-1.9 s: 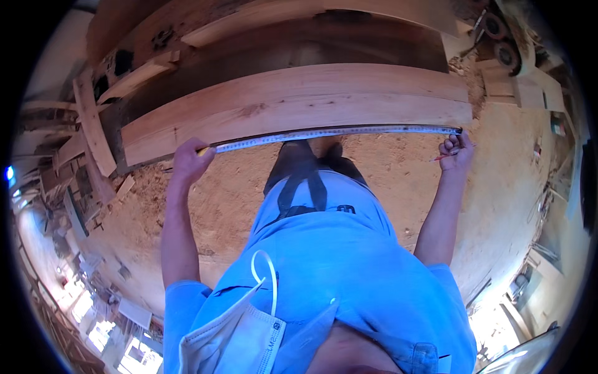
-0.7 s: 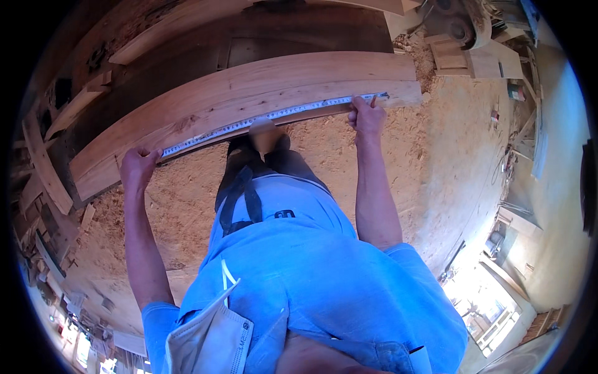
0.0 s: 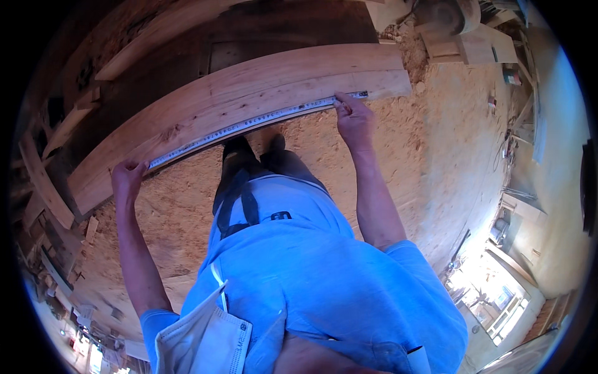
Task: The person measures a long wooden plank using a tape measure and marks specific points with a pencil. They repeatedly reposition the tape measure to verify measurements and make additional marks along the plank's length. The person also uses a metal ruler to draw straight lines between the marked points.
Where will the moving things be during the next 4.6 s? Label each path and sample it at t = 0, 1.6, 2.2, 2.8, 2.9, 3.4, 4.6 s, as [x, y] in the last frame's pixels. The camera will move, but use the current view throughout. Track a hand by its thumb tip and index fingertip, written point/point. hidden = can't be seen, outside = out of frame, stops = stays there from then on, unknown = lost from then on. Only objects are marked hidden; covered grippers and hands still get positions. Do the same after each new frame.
yellow tape measure with white blade: [254, 122] [252, 120] [252, 120] [249, 120] [249, 120] [249, 120] [222, 130]
left hand: [146, 162]/[138, 169] [140, 164]/[133, 170] [140, 164]/[135, 169] [140, 163]/[135, 169] [139, 163]/[134, 169] [139, 165]/[136, 167] [147, 160]/[147, 160]
right hand: [338, 103]/[339, 92] [335, 102]/[334, 99] [335, 101]/[334, 98] [333, 100]/[335, 97] [333, 101]/[334, 97] [333, 101]/[335, 95] [272, 134]/[263, 115]

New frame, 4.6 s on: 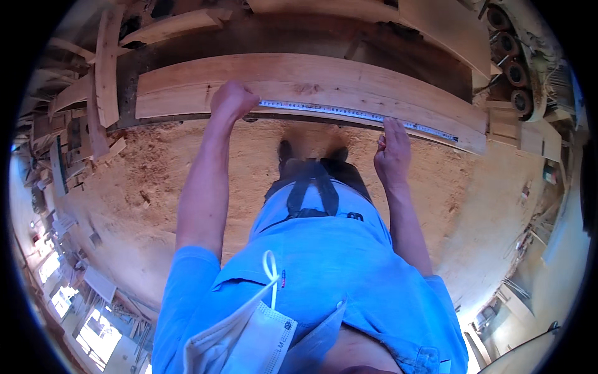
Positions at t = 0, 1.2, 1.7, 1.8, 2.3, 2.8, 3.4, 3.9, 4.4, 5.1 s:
yellow tape measure with white blade: [348, 112] [324, 108] [325, 109] [326, 109] [332, 110] [330, 111] [312, 108] stops
red pencil: hidden [384, 134] [383, 134] [383, 133] [379, 125] [375, 116] [338, 97] stops
left hand: [254, 100]/[250, 101] [225, 101]/[211, 104] stops
right hand: [385, 138]/[387, 119] [387, 134]/[386, 119] [387, 133]/[386, 118] [386, 133]/[386, 119] [389, 128]/[390, 115] [389, 102]/[364, 106] [319, 98]/[319, 99] stops

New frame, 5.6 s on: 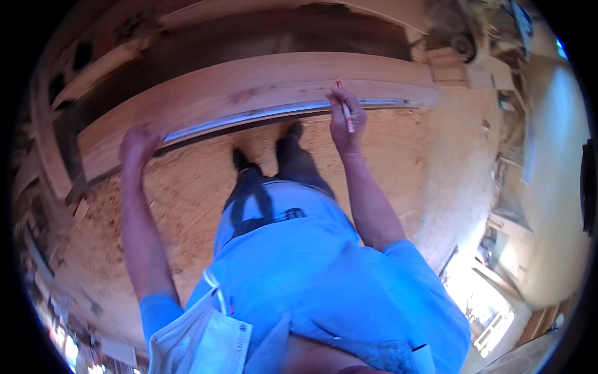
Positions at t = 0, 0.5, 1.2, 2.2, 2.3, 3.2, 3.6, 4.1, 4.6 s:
yellow tape measure with white blade: [280, 110] [293, 107] [294, 110] [269, 112] [270, 111] [332, 137] [345, 125] [347, 112] [345, 110]
red pencil: [345, 106] [393, 115] [389, 111] [394, 105] [394, 105] [358, 157] [369, 128] [385, 119] [391, 116]
left hand: [161, 135]/[149, 128] [157, 136]/[143, 144] [151, 143]/[141, 150] [164, 136]/[151, 141] [165, 136]/[152, 141] [234, 153]/[224, 151] [247, 144]/[234, 142] [224, 135]/[213, 135] [213, 134]/[203, 135]
right hand: [335, 98]/[333, 92] [387, 112]/[388, 102] [385, 104]/[384, 98] [391, 99]/[388, 93] [391, 100]/[388, 94] [358, 142]/[349, 138] [359, 122]/[352, 128] [371, 109]/[369, 116] [376, 108]/[374, 116]

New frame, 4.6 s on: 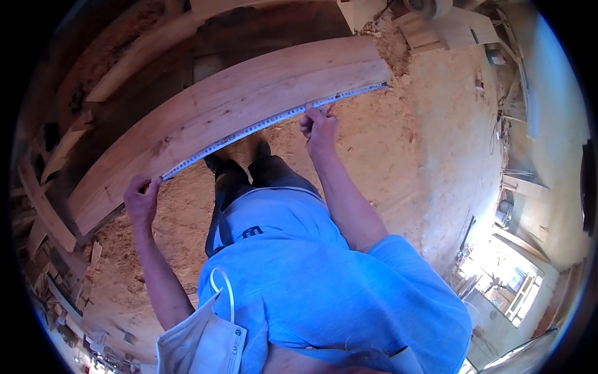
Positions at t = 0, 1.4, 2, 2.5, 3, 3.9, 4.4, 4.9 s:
yellow tape measure with white blade: [271, 120] [283, 114] [278, 117] [288, 113] [273, 123] [245, 126] stops
red pencil: [330, 108] [317, 112] [326, 111] [343, 107] [356, 110] [323, 110] [321, 106] [320, 102]
left hand: [157, 181]/[150, 183] [168, 162]/[160, 164] [178, 155]/[171, 157] [178, 160]/[171, 160] [167, 171]/[158, 170] [143, 176]/[135, 177] stops
right hand: [309, 106]/[309, 115] [296, 110]/[297, 120] [307, 106]/[311, 112] [327, 101]/[330, 109] [338, 102]/[339, 107] [302, 107]/[304, 115] [300, 105]/[299, 113] [302, 99]/[300, 112]

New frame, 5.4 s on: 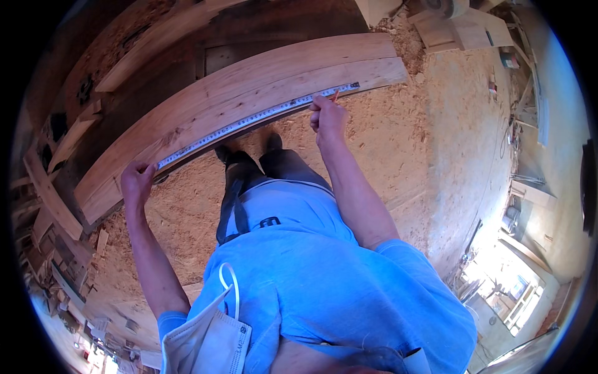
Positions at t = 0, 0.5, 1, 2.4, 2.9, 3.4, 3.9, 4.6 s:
yellow tape measure with white blade: [254, 118] [255, 117] [254, 116] [254, 116] [255, 116] [248, 121] stops
red pencil: [335, 97] [336, 97] [335, 96] [331, 96] [327, 92] [337, 89] [277, 101] [195, 131]
left hand: [153, 166]/[146, 168] [154, 166]/[147, 169] [155, 165]/[148, 169] [152, 166]/[146, 170] [153, 166]/[147, 170] [160, 162]/[154, 167] [164, 160]/[156, 167] [171, 158]/[157, 162]
right hand: [317, 96]/[313, 107] [318, 92]/[314, 106] [319, 92]/[314, 106] [314, 94]/[313, 106] [314, 97]/[314, 107] [319, 91]/[321, 101] [278, 74]/[255, 95] [180, 145]/[182, 144]

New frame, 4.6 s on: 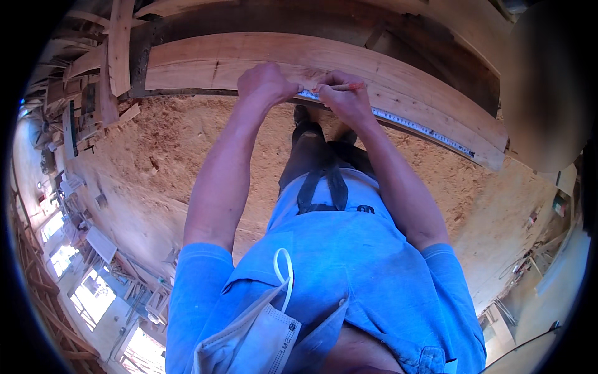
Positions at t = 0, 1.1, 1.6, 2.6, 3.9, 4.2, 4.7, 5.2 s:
yellow tape measure with white blade: [383, 115] [384, 114] [380, 112] [375, 137] [433, 141] [398, 122] [454, 153] [443, 140]
red pencil: [342, 87] [343, 82] [379, 123] [452, 177] [453, 156] [450, 154] [447, 151] [467, 158]
left hand: [296, 89]/[274, 82] [299, 88]/[278, 81] [296, 88]/[281, 83] [230, 104]/[222, 101] [329, 107]/[317, 98] [290, 96]/[278, 93] [365, 115]/[349, 106] [331, 100]/[316, 93]
right hand: [320, 87]/[319, 87] [327, 77]/[327, 76] [377, 118]/[374, 106] [457, 166]/[459, 162] [443, 146]/[438, 151] [473, 164]/[471, 169] [434, 140]/[428, 148] [456, 145]/[448, 151]

